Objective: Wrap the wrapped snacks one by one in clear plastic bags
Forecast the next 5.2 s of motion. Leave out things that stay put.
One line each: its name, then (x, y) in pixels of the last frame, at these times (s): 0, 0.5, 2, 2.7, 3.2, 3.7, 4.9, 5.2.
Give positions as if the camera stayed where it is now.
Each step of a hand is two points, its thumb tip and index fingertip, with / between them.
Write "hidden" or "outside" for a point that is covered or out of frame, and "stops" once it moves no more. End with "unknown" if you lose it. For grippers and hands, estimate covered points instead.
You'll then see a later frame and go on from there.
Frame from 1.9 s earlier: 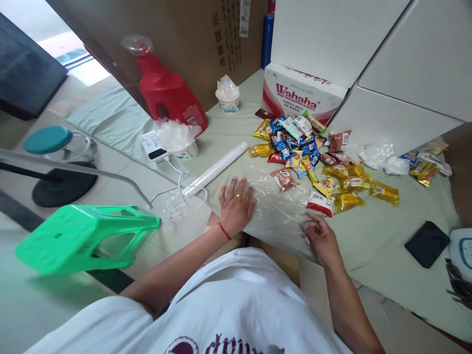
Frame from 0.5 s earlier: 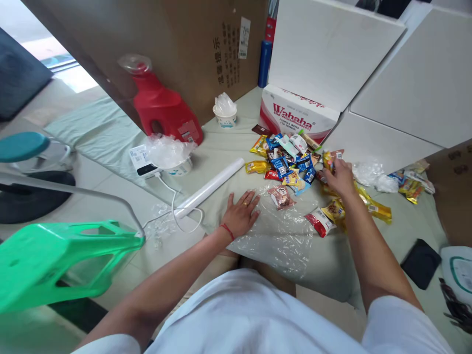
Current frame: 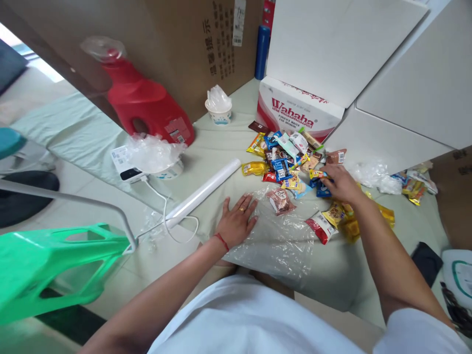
clear plastic wrap sheet: (279, 241) (278, 240) (273, 241) (273, 240) (273, 240) (271, 239) (265, 242) (267, 240)
long yellow snack packet: (319, 174) (312, 164) (270, 230) stops
small dark snack bar: hidden hidden hidden hidden hidden (275, 152) (266, 227) (266, 227)
left hand: (256, 217)/(259, 201) (256, 217)/(259, 202) (250, 217)/(255, 202) (249, 216)/(255, 202) (249, 216)/(254, 202) (249, 217)/(254, 202) (240, 218)/(246, 202) (228, 266)/(241, 252)
right hand: (321, 179)/(315, 171) (319, 172)/(321, 164) (298, 156)/(298, 155) (298, 168)/(297, 164) (293, 137)/(294, 140) (277, 157)/(276, 152) (290, 271)/(287, 257) (294, 283)/(279, 276)

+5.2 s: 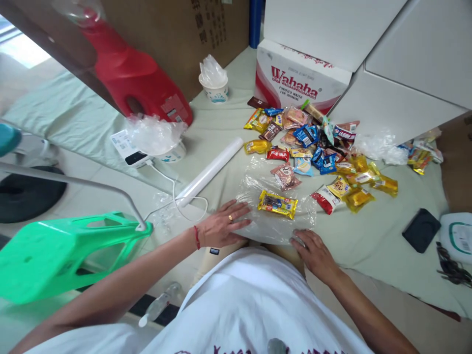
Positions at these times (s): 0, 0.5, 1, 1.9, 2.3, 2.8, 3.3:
clear plastic wrap sheet: (274, 213) (280, 204) (278, 200) (284, 203) (287, 199) (274, 199) (279, 203)
left hand: (241, 237)/(251, 224) (249, 189)/(249, 193) (253, 184)/(250, 188) (276, 205)/(284, 196) (275, 204)/(279, 197) (267, 200)/(272, 203) (271, 188)/(257, 161)
right hand: (302, 248)/(288, 244) (315, 207)/(311, 209) (299, 222)/(294, 216) (307, 198)/(310, 206) (292, 175)/(293, 174) (282, 215)/(269, 212) (278, 217)/(264, 208)

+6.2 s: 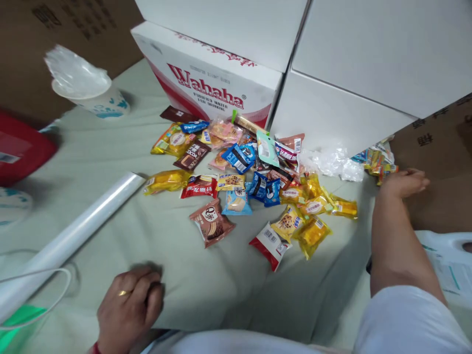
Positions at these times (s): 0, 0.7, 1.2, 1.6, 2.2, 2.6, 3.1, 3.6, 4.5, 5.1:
clear plastic wrap sheet: (327, 161) (327, 163) (244, 269) (215, 325) (196, 311) (192, 301) (201, 303) (212, 286) (232, 302) (228, 309)
left hand: (158, 280)/(162, 279) (156, 284)/(163, 281) (132, 303)/(158, 292) outside/(191, 347) (139, 320)/(154, 310) outside (155, 338)/(167, 329) (123, 307)/(135, 295) (182, 327)/(185, 318) (184, 317)/(184, 309)

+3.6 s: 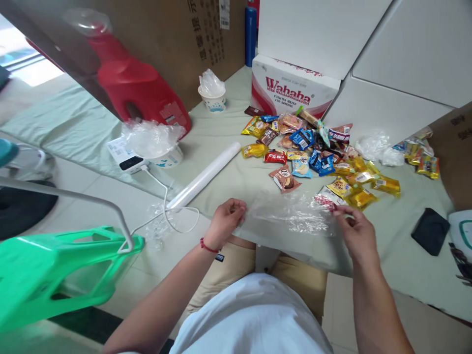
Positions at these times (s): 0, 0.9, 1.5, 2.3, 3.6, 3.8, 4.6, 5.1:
clear plastic wrap sheet: (289, 214) (304, 225) (308, 220) (284, 212) (287, 223) (288, 220) (252, 233) (270, 218)
left hand: (247, 206)/(245, 207) (283, 221)/(276, 227) (288, 211)/(281, 215) (282, 191)/(273, 197) (265, 190)/(258, 195) (261, 190)/(255, 195) (207, 233)/(203, 236) (243, 195)/(243, 198)
right hand: (334, 211)/(336, 208) (289, 213)/(285, 209) (277, 238)/(276, 221) (296, 198)/(291, 193) (328, 287)/(321, 283) (326, 264)/(328, 250) (269, 204)/(264, 202) (282, 190)/(276, 187)

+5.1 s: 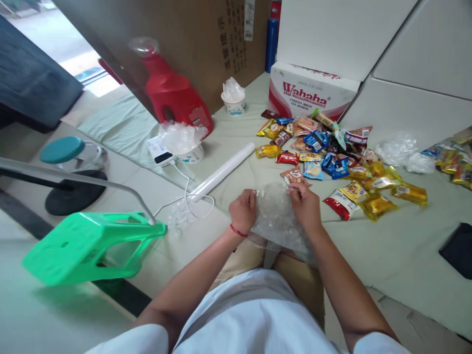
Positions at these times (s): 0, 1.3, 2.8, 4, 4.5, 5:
small pale yellow snack packet: (310, 156) (310, 156) (281, 195) stops
dark brown snack packet: (282, 139) (282, 139) (282, 139) (282, 139) (278, 140) (297, 133)
left hand: (254, 192)/(254, 194) (278, 190)/(279, 182) (274, 184)/(280, 176) stops
right hand: (291, 190)/(287, 187) (302, 213)/(301, 202) (283, 205)/(281, 192) (292, 142)/(287, 140) (285, 142)/(279, 136) (302, 132)/(297, 130)

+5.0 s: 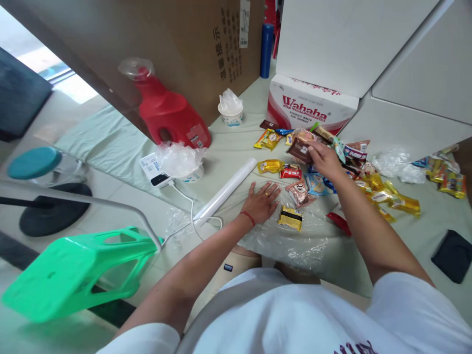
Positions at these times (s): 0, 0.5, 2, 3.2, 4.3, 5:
clear plastic wrap sheet: (291, 234) (288, 234) (293, 223) (295, 214) (283, 210) (293, 219)
dark brown snack packet: (300, 150) (288, 216) (293, 220) (296, 222) (291, 218) (286, 218)
left hand: (278, 202)/(283, 190) (278, 202)/(283, 190) (259, 218)/(259, 222) (283, 227)/(291, 219) (284, 224)/(292, 218) (270, 202)/(266, 195)
right hand: (305, 152)/(299, 147) (292, 219)/(291, 206) (324, 229)/(321, 231) (291, 196)/(294, 195) (293, 213)/(292, 216) (290, 231)/(275, 222)

